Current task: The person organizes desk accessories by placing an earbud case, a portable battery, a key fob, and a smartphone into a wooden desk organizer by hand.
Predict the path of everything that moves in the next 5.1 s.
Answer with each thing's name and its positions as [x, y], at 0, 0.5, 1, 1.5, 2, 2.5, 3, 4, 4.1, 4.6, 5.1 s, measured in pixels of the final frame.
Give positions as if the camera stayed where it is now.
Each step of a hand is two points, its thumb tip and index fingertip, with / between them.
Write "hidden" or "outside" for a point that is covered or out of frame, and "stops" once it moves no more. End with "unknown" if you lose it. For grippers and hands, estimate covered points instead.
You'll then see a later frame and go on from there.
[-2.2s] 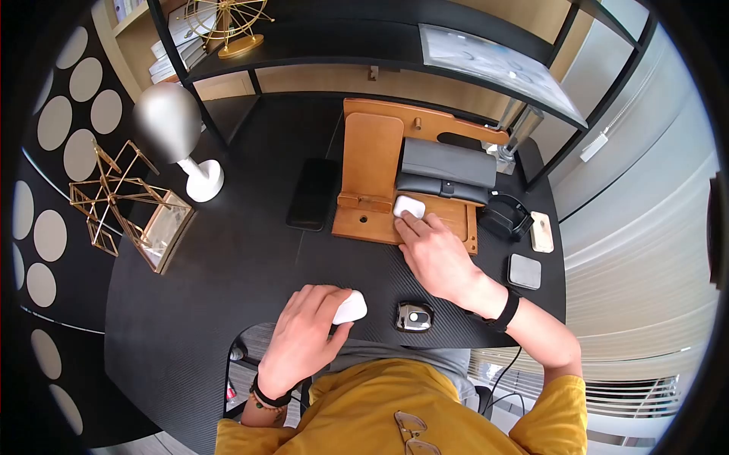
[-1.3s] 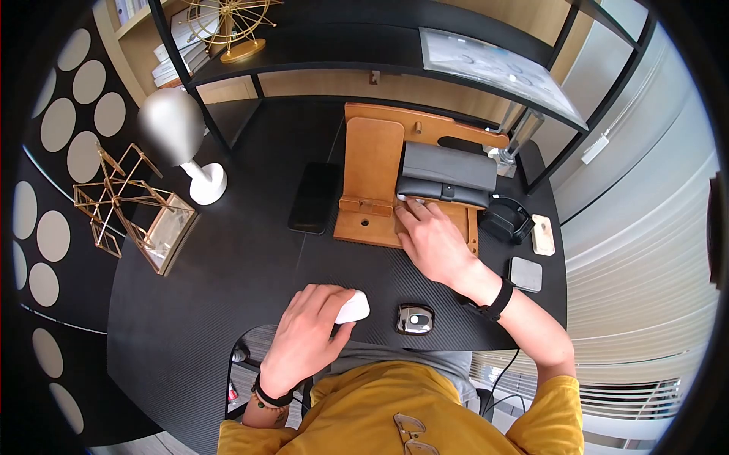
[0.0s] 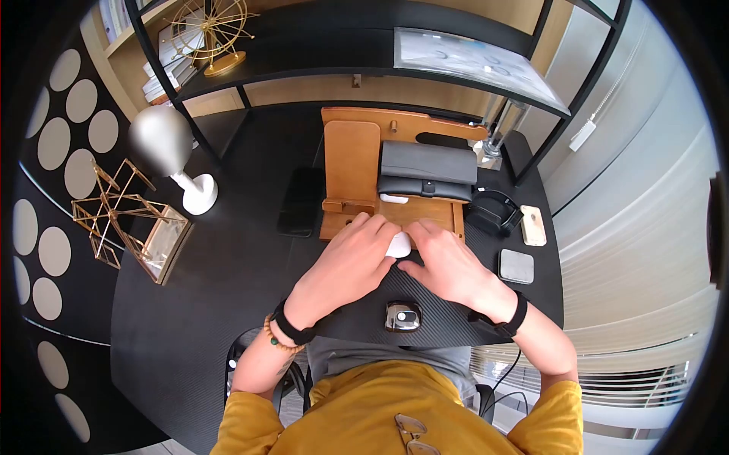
white earbud case: [396, 245] [399, 224] [394, 218] stops
left hand: [388, 259]/[397, 235] [391, 268]/[392, 238] [399, 275]/[399, 232] [398, 275]/[400, 230] [399, 279]/[399, 234] [378, 253]/[366, 221] [378, 257]/[368, 222] [387, 266]/[381, 224] [394, 272]/[391, 229] [398, 267]/[395, 238] [405, 315]/[388, 319]
right hand: [408, 266]/[410, 237] [408, 239]/[417, 225] [405, 233]/[410, 217] [408, 231]/[414, 221] [408, 236]/[411, 212] [409, 238]/[411, 212] unknown

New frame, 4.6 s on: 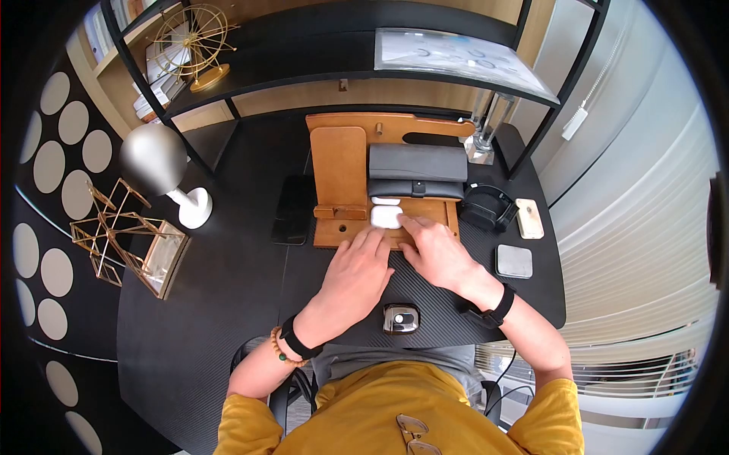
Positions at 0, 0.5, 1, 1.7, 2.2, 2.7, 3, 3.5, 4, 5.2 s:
cream portable battery: [529, 218] [529, 218] [529, 218] [529, 218] [529, 218] [529, 218] [529, 218] [529, 218] [529, 218] [550, 229]
left hand: [392, 269]/[388, 241] [401, 318]/[383, 322] [418, 329]/[418, 276] [366, 353]/[357, 312] [367, 350]/[355, 313] [354, 339]/[344, 340] [376, 339]/[377, 309] [391, 341]/[397, 289] [393, 340]/[401, 296] [410, 352]/[417, 310]
right hand: [407, 244]/[405, 215] [430, 333]/[457, 344] [438, 327]/[430, 275] [524, 328]/[517, 288] [515, 323]/[510, 293] [559, 283]/[561, 310] [529, 282]/[536, 257] [507, 288]/[513, 238] [510, 283]/[514, 239] [551, 234]/[541, 221]

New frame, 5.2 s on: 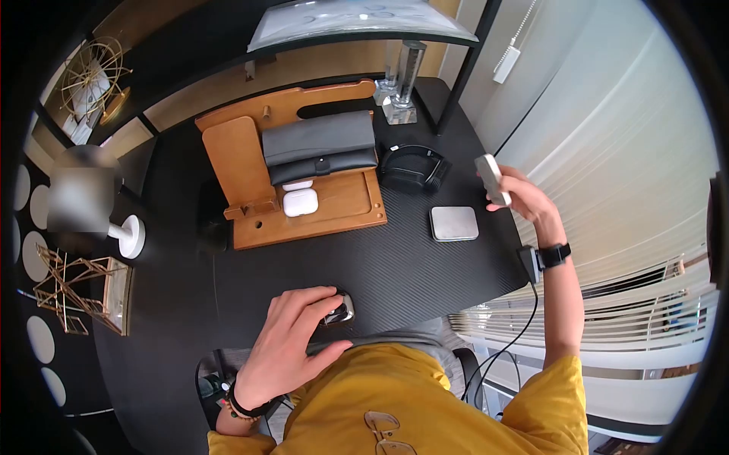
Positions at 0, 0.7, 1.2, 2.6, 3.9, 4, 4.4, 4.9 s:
cream portable battery: [493, 180] [463, 220] [414, 285] [348, 285] [335, 342] [336, 344] [332, 324] [355, 202]
flat silver metal case: [453, 223] [449, 223] [370, 280] [302, 311] [328, 345] [329, 348] [324, 327] [357, 220]
left hand: [344, 347]/[337, 302] [345, 357]/[340, 314] [349, 338]/[319, 267] [330, 358]/[293, 262] [342, 356]/[312, 294] [344, 354]/[314, 296] [346, 355]/[308, 275] [202, 326]/[233, 349]
right hand: [495, 186]/[482, 173] [455, 248]/[455, 208] [377, 316]/[390, 263] [350, 339]/[340, 229] [337, 355]/[305, 297] [337, 353]/[305, 298] [351, 338]/[326, 277] [376, 227]/[365, 188]

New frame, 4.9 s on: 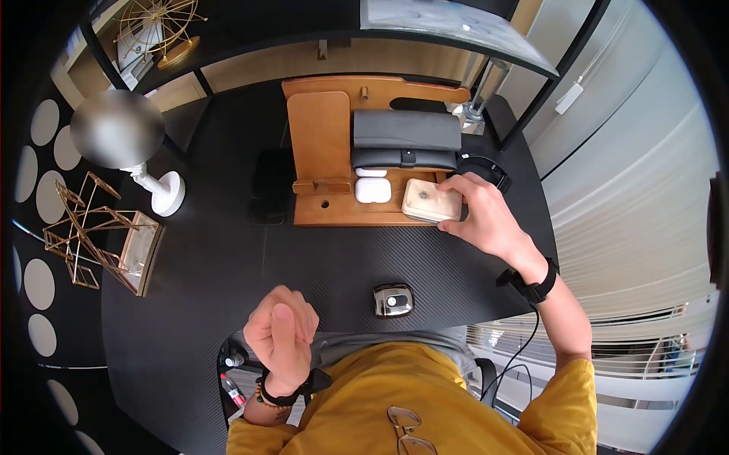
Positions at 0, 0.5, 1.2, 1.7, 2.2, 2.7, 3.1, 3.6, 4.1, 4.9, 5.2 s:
cream portable battery: [432, 200] [426, 189] [418, 182] stops
flat silver metal case: [428, 217] [422, 206] [415, 197] hidden hidden hidden hidden hidden hidden hidden hidden
black and chrome key fob: [393, 301] [393, 301] [393, 301] [393, 301] [393, 301] [393, 301] [393, 301] [393, 301] [392, 301] [419, 283] [423, 213]
left hand: [275, 303]/[300, 331] [286, 309]/[295, 348] [307, 305]/[314, 343] [299, 299]/[306, 337] [304, 297]/[310, 339] [306, 297]/[312, 338] [310, 294]/[315, 333] [386, 328]/[374, 281] [387, 322]/[384, 278] [380, 321]/[377, 286] [329, 252]/[330, 233]
right hand: [446, 227]/[443, 188] [439, 215]/[436, 186] [438, 199]/[434, 179] [407, 232]/[417, 191] [405, 228]/[416, 185] [405, 227]/[409, 180] [409, 226]/[407, 178] [418, 325]/[410, 273] [412, 321]/[407, 278] [427, 301]/[424, 269] [423, 234]/[423, 194]

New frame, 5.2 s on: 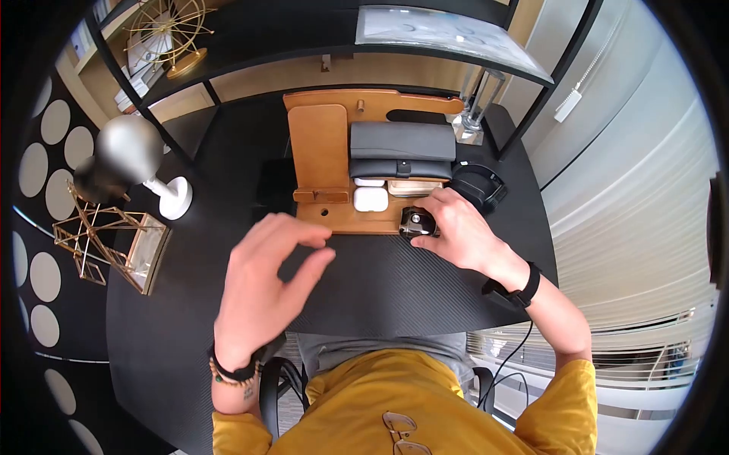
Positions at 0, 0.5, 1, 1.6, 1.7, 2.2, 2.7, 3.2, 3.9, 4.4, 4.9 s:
black smartphone: [276, 193] [276, 193] [276, 193] [276, 193] [276, 193] [276, 193] [276, 193] [276, 193] [275, 194] [230, 173] [261, 133]
left hand: [321, 256]/[321, 238] [385, 277]/[368, 270] [387, 280]/[375, 272] [391, 284]/[378, 274] [390, 284]/[375, 275] [390, 285]/[377, 275] [365, 293]/[351, 286] [279, 203]/[248, 182] [293, 200]/[253, 182] [235, 170]/[222, 165] [258, 137]/[253, 124]
right hand: [418, 243]/[419, 203] [412, 234]/[413, 196] [416, 230]/[419, 209] [418, 231]/[416, 205] [417, 230]/[415, 204] [425, 229]/[424, 203] [431, 227]/[428, 202] [416, 264]/[416, 248] [379, 287]/[378, 264] [346, 273]/[347, 250] [294, 142]/[302, 109]

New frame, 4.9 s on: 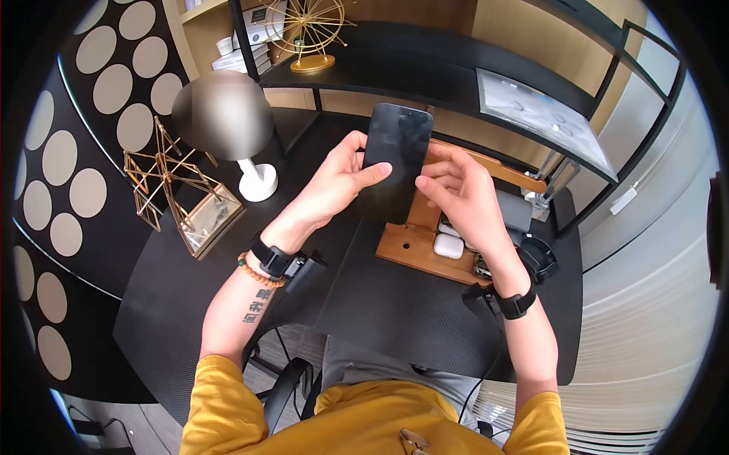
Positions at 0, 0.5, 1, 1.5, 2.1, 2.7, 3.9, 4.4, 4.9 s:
black smartphone: [394, 163] [425, 172] [425, 181] [425, 184] [429, 183] stops
left hand: [389, 165]/[385, 151] [415, 174]/[416, 165] [409, 182]/[410, 179] [407, 185]/[407, 181] [407, 182]/[420, 135] [415, 174]/[424, 131] [420, 235]/[397, 164] [398, 226]/[399, 193] [430, 227]/[395, 167]
right hand: [420, 180]/[429, 154] [438, 176]/[442, 170] [442, 184]/[449, 176] [445, 187]/[451, 158] [453, 183]/[455, 147] [452, 190]/[453, 147] [448, 193]/[454, 142] [452, 194]/[455, 144] [452, 193]/[458, 146]

